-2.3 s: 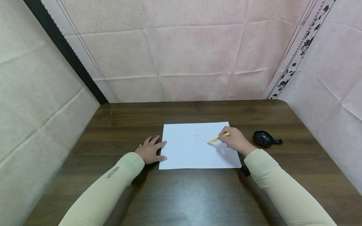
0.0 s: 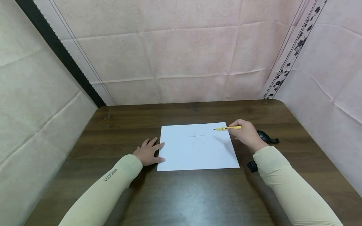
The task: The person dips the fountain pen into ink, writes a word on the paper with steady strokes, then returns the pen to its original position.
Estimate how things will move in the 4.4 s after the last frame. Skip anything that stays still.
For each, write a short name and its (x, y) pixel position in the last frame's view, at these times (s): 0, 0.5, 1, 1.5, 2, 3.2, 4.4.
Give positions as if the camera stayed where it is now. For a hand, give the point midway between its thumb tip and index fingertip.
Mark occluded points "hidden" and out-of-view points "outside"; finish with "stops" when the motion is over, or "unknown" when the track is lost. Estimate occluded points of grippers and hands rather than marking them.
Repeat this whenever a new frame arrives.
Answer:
yellow fountain pen: (227, 129) (236, 125) (243, 125) (252, 124) (265, 125) (276, 132) (279, 137)
right hand: (228, 130) (236, 126) (244, 126) (254, 126) (268, 127) (280, 135) (282, 142)

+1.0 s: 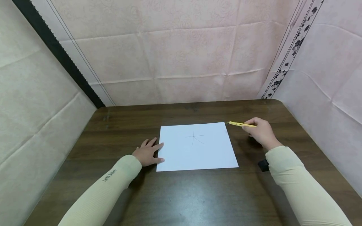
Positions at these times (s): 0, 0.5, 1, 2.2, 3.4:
yellow fountain pen: (242, 125) (250, 124) (264, 124) (275, 131) (278, 137)
right hand: (243, 126) (252, 126) (266, 127) (279, 134) (281, 142)

